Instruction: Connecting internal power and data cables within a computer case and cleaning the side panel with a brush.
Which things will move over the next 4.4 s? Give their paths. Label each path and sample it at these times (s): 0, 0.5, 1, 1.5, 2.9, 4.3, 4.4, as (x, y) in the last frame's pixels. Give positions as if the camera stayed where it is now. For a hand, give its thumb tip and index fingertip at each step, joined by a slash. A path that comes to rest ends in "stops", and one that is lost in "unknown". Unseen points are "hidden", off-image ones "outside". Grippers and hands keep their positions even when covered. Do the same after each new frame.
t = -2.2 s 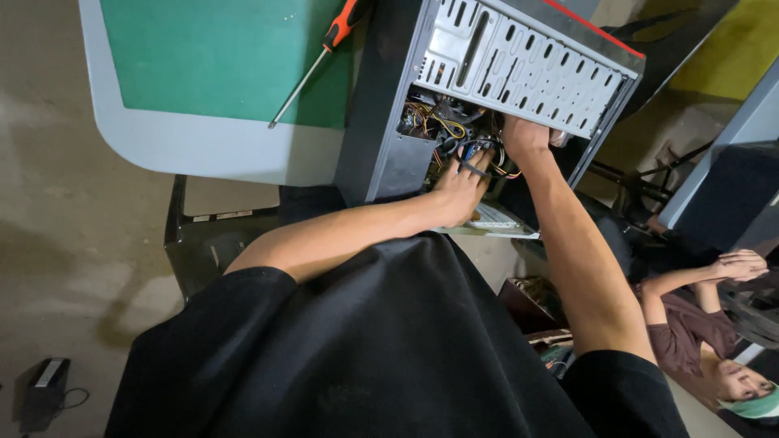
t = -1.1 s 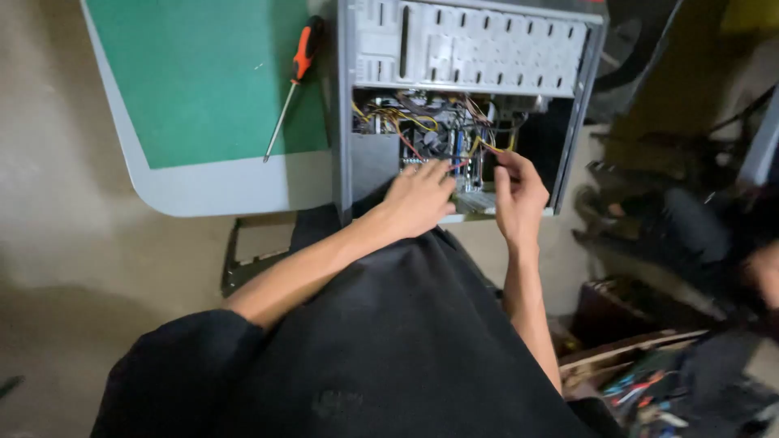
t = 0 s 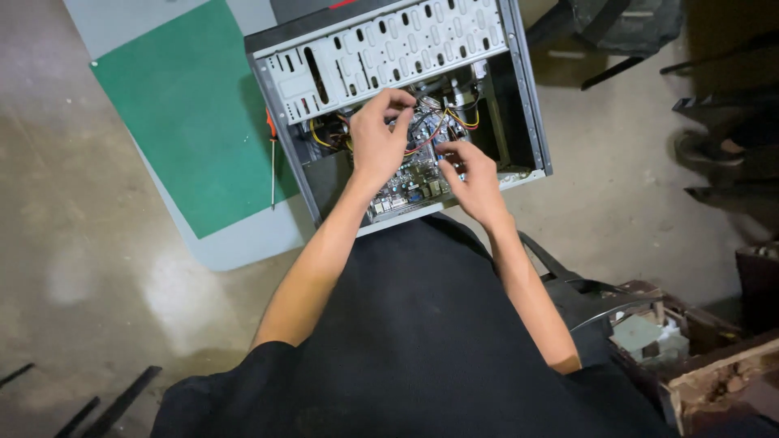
flat black data cable: (426, 119) (501, 73) (530, 92) hidden (480, 94) (463, 122) (468, 126)
red, yellow and black power cable bundle: (428, 136) (454, 133) (454, 133) (454, 133) (406, 138) (419, 125) (423, 126)
left hand: (407, 111)/(412, 101) (481, 69)/(471, 59) (469, 79)/(484, 57) (474, 161)/(480, 125) (417, 158)/(429, 152) (427, 138)/(425, 122) (427, 135)/(426, 121)
right hand: (442, 159)/(437, 148) (441, 133)/(477, 105) (525, 119)/(524, 108) (493, 178)/(498, 148) (516, 116)/(509, 115) (474, 162)/(488, 141) (481, 162)/(484, 152)

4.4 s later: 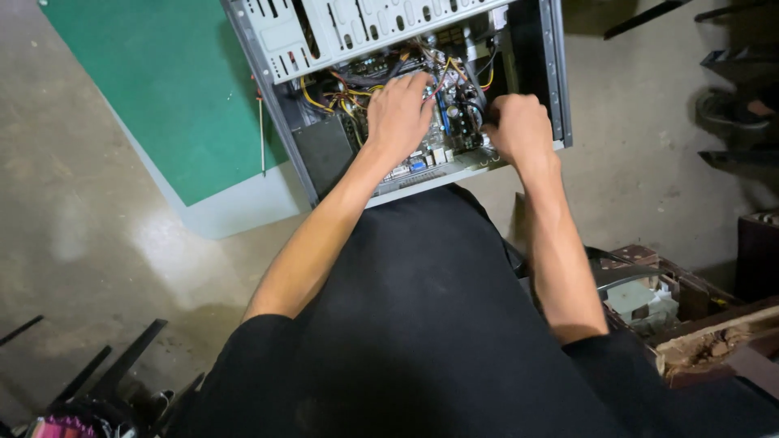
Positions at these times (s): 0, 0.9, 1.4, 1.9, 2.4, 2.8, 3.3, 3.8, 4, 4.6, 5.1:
flat black data cable: (480, 97) (519, 28) (514, 38) (512, 36) (497, 78) (490, 78) (482, 79) stops
red, yellow and black power cable bundle: (426, 90) (418, 87) (408, 110) (408, 110) (408, 110) (408, 110) (408, 110) (391, 95) (394, 83) (399, 92) (394, 90)
left hand: (430, 99)/(430, 82) (435, 108)/(451, 78) (469, 127)/(474, 112) (508, 124)/(502, 118) (474, 154)/(474, 137) (385, 124)/(389, 110) (289, 129)/(295, 119) (283, 119)/(257, 96) (281, 118)/(257, 96) (267, 117)/(255, 102) (267, 117)/(252, 99)
right hand: (489, 130)/(494, 118) (542, 35)/(549, 32) (523, 53)/(521, 51) (513, 41)/(518, 45) (509, 115)/(509, 107) (448, 90)/(456, 77) (449, 94)/(443, 96) (363, 110)/(343, 101) (354, 95)/(321, 90) (339, 116)/(319, 107) (349, 108)/(331, 102)

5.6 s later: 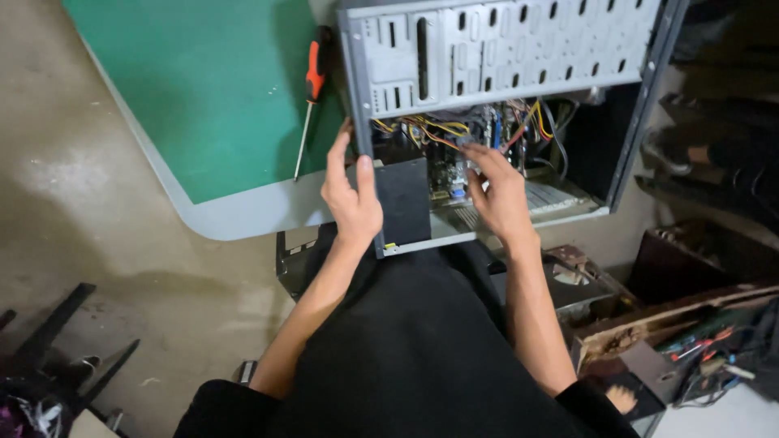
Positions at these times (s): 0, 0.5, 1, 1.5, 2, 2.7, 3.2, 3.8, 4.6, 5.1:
left hand: (363, 156)/(347, 132) (390, 178)/(385, 154) (427, 166)/(420, 162) (453, 187)/(438, 156) (433, 174)/(416, 167) stops
right hand: (470, 170)/(459, 151) (567, 184)/(559, 178) (581, 187)/(573, 186) (462, 189)/(440, 181) (424, 186)/(443, 177) (456, 183)/(461, 178) (523, 159)/(516, 143) (526, 152)/(504, 104) (507, 155)/(506, 151) (522, 163)/(523, 171)

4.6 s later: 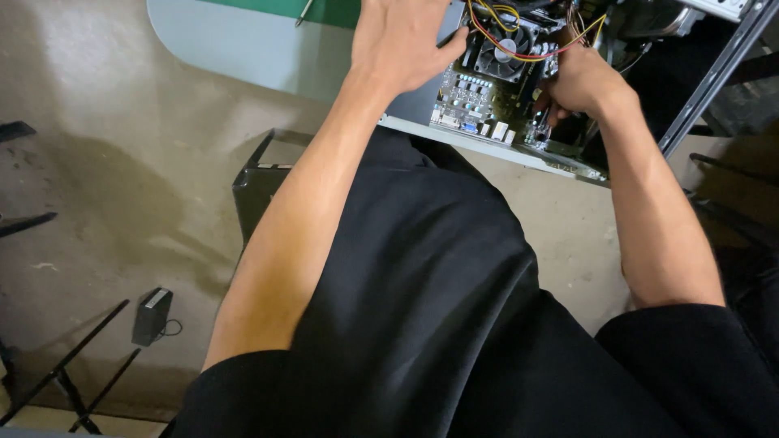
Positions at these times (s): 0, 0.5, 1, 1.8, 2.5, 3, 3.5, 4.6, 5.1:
right hand: (548, 86)/(548, 81) (560, 104)/(558, 112) (562, 105)/(532, 92) (508, 139)/(512, 139) (515, 122)/(491, 102) (568, 131)/(546, 88) (579, 144)/(551, 120) (573, 145)/(549, 128) (574, 150)/(552, 131)

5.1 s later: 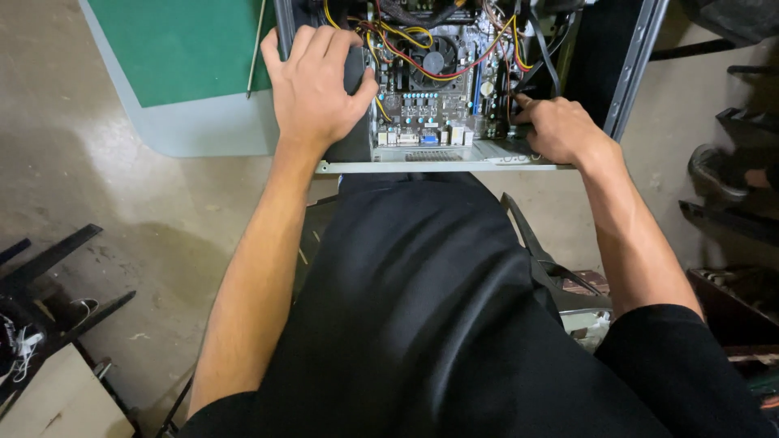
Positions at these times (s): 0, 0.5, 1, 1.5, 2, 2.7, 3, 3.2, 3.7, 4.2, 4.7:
red, yellow and black power cable bundle: (443, 77) (443, 77) (443, 77) (443, 77) (408, 67) (398, 49) (426, 51) stops
left hand: (368, 66)/(353, 50) (366, 67)/(352, 50) (364, 65)/(350, 50) (358, 61)/(347, 52) (352, 66)/(343, 54) (337, 70)/(322, 28) outside outside outside outside outside
right hand: (540, 135)/(515, 120) (526, 118)/(515, 117) (500, 111)/(542, 62) (501, 127)/(515, 104) (384, 99)/(373, 68) (362, 12)/outside outside outside outside outside outside

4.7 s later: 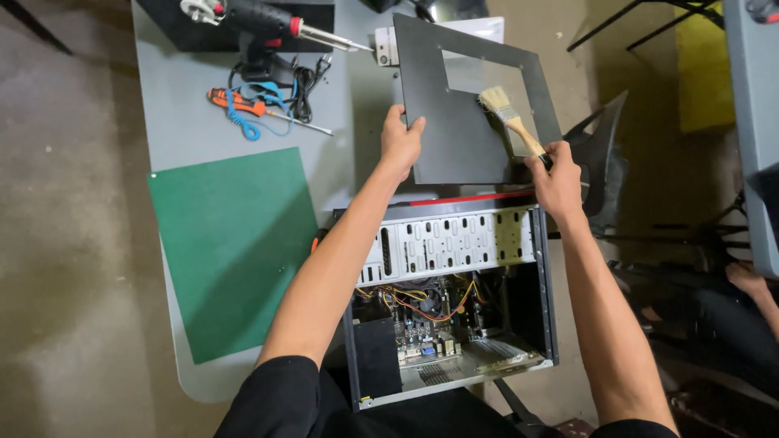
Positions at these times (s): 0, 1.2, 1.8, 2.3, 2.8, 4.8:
dark gray side panel with clear window: (477, 112) (537, 339) (581, 370) (597, 403) (562, 378) (463, 238)
wooden-handled paintbrush: (516, 125) (621, 368) (541, 384) (650, 334) outside outside
left hand: (422, 118)/(402, 108) (441, 334)/(438, 336) (452, 359)/(446, 366) (453, 370)/(446, 384) (382, 377)/(376, 384) (352, 337)/(364, 307)
right hand: (529, 158)/(545, 153) (582, 368)/(600, 342) (638, 411)/(624, 400) (557, 378)/(544, 341) outside outside

